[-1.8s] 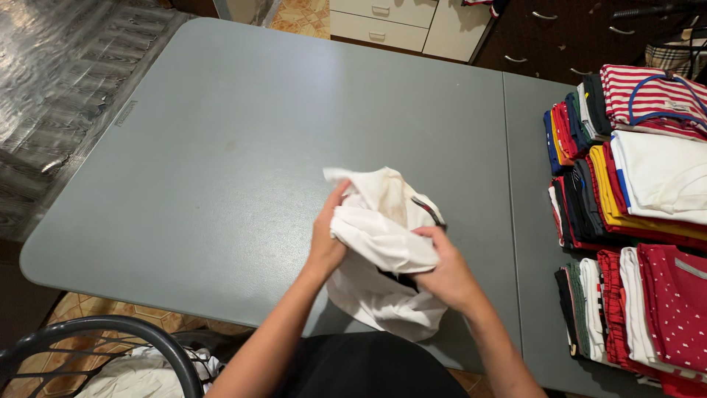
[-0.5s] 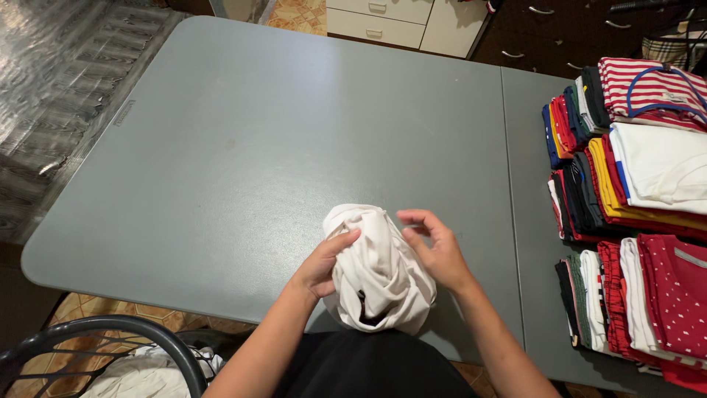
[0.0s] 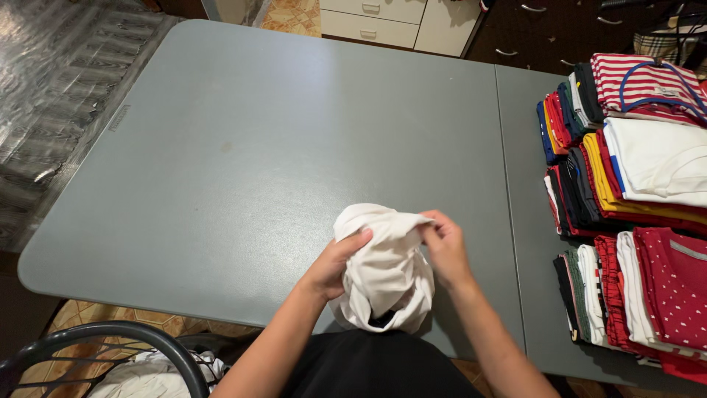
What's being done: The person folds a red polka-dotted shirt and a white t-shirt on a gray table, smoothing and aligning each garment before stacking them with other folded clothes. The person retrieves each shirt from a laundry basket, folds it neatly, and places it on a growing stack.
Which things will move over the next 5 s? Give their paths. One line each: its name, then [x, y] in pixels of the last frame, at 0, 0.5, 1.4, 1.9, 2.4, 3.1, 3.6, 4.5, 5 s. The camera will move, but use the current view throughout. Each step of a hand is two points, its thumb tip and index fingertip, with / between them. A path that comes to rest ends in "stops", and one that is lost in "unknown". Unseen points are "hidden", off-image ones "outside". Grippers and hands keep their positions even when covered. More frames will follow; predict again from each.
white t-shirt with red and black print: [383, 265] [385, 270] [385, 237] [381, 248] [380, 245] [374, 250] [391, 233] [395, 261] [392, 250]
left hand: [368, 232]/[385, 225] [374, 241]/[395, 236] [291, 212]/[321, 215] [367, 258]/[381, 264] [288, 213]/[317, 213] [347, 240]/[362, 243] [299, 204]/[317, 196] [366, 257]/[370, 264] [370, 249]/[379, 245]
right hand: [418, 221]/[410, 222] [406, 236]/[395, 233] [523, 204]/[516, 186] [406, 248]/[404, 247] [498, 214]/[515, 208] [389, 240]/[372, 239] [504, 183]/[484, 165] [499, 214]/[501, 211] [407, 259]/[406, 256]

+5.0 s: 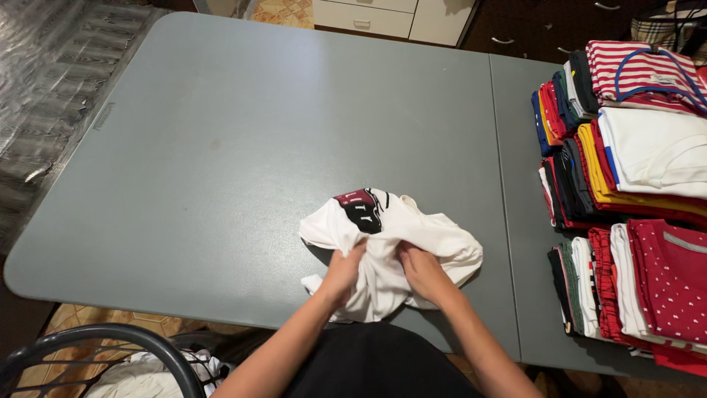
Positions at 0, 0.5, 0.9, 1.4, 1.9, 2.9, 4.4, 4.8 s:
white t-shirt with red and black print: [387, 245] [392, 252] [385, 255] [393, 257] [390, 256] [370, 201] [398, 217] [399, 202]
left hand: [365, 245]/[374, 241] [400, 267]/[409, 261] [376, 250]/[387, 251] [396, 267]/[402, 262] [339, 256]/[344, 239] [320, 239]/[329, 230] [316, 211]/[321, 195] [275, 212]/[281, 200]
right hand: [402, 254]/[401, 252] [403, 269]/[403, 251] [445, 243]/[426, 238] [461, 235]/[466, 226] [440, 203]/[435, 203] [398, 236]/[400, 224] [500, 266]/[470, 247] [526, 253]/[534, 249]

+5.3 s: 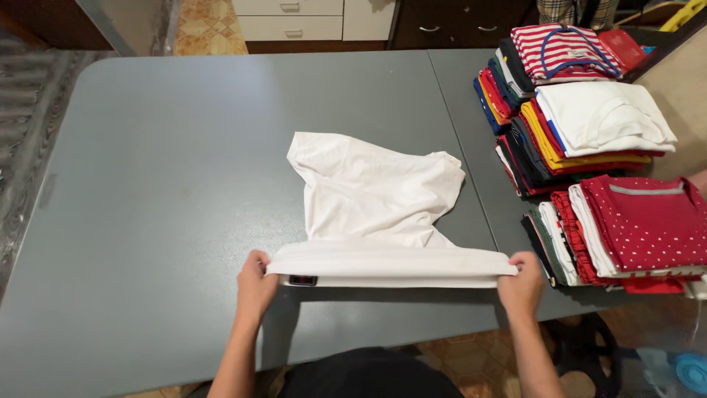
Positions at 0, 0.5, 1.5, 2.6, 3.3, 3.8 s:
white t-shirt with red and black print: [381, 216] [379, 207] [300, 139] [350, 215] [349, 226] [352, 249]
left hand: [275, 268]/[269, 262] [274, 237]/[276, 220] [211, 161]/[203, 148] [358, 282]/[363, 286] [223, 298]/[205, 284] [246, 240]/[228, 231]
right hand: [505, 263]/[512, 259] [500, 264]/[489, 260] [383, 117]/[375, 121] [441, 184]/[451, 173] [424, 257]/[437, 236] [431, 272]/[441, 251]

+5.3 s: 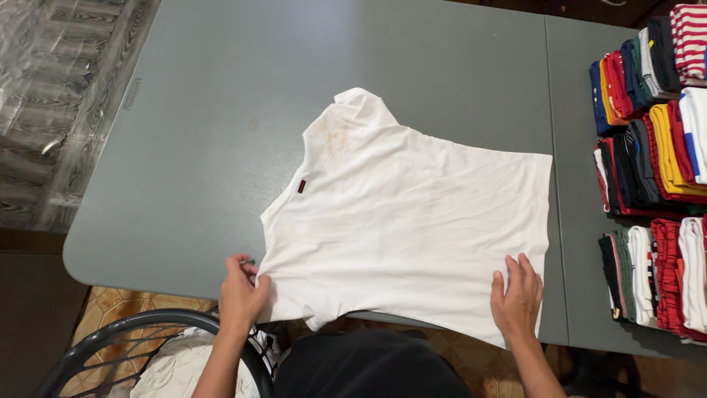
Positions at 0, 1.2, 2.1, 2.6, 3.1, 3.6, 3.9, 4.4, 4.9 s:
white t-shirt with red and black print: [403, 221] [376, 200] [380, 183] [383, 180] [389, 183] [403, 195] stops
left hand: [263, 272]/[246, 258] [314, 167]/[312, 171] [295, 144]/[291, 142] [359, 125]/[348, 106] [366, 130]/[345, 102] [360, 129]/[337, 103] [353, 150]/[327, 123] [420, 193]/[415, 163] [307, 210]/[284, 184]
right hand: [497, 275]/[509, 259] [354, 100]/[352, 89] [363, 74]/[366, 75] [358, 76]/[361, 83] [364, 116]/[371, 114] [444, 131]/[450, 117] [502, 178]/[522, 159] [433, 184]/[447, 161] [497, 265]/[522, 248]

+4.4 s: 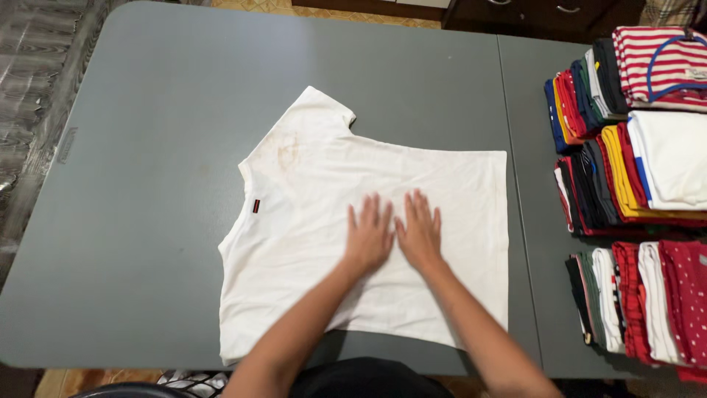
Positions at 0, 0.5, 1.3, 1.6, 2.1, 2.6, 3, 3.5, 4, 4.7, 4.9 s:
white t-shirt with red and black print: [370, 238] [370, 238] [371, 243] [366, 247] [357, 258] [364, 232] [363, 235] [356, 253] [356, 264] stops
left hand: [387, 230]/[381, 199] [268, 259]/[242, 232] [320, 340]/[320, 336] [263, 356]/[281, 333] [215, 373]/[227, 358] [216, 234]/[231, 239] [231, 251]/[217, 239] [225, 285]/[210, 274] [348, 291]/[334, 255] [273, 285]/[254, 252] [290, 255]/[264, 228]
right hand: [401, 219]/[413, 195] [470, 302]/[494, 282] [513, 349]/[527, 335] [487, 367]/[490, 345] [501, 364]/[492, 349] [516, 273]/[515, 268] [500, 271]/[513, 276] [498, 295]/[509, 298] [356, 304]/[362, 271] [462, 300]/[487, 275] [451, 270]/[475, 246]

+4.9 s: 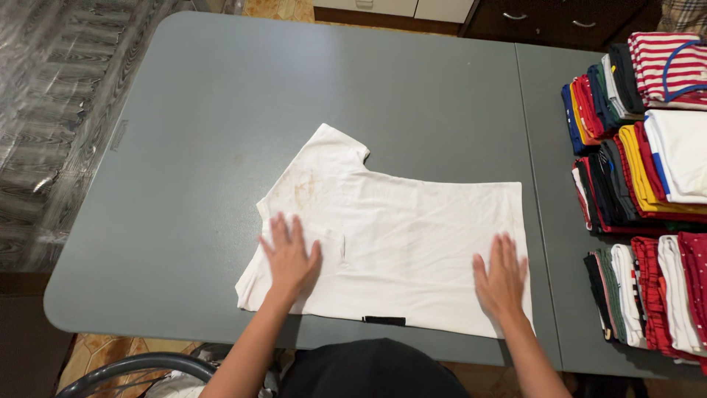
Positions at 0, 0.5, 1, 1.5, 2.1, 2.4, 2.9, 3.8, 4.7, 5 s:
white t-shirt with red and black print: [387, 245] [387, 245] [386, 239] [404, 243] [397, 273] [398, 273] [391, 265] [390, 264] [428, 263] [423, 262]
left hand: [318, 241]/[293, 215] [304, 205]/[285, 184] [314, 147]/[299, 137] [313, 162]/[311, 155] [277, 214]/[272, 201] [272, 208]/[274, 203] [378, 232]/[365, 204] [373, 246]/[357, 215] [495, 246]/[477, 231] [416, 218]/[446, 217]
right hand: [474, 257]/[496, 235] [489, 217]/[505, 196] [506, 194]/[511, 187] [525, 205]/[532, 200] [522, 229]/[519, 224] [519, 228]/[516, 222] [400, 231]/[404, 206] [516, 225]/[532, 217] [565, 223]/[552, 218] [508, 206]/[501, 201]

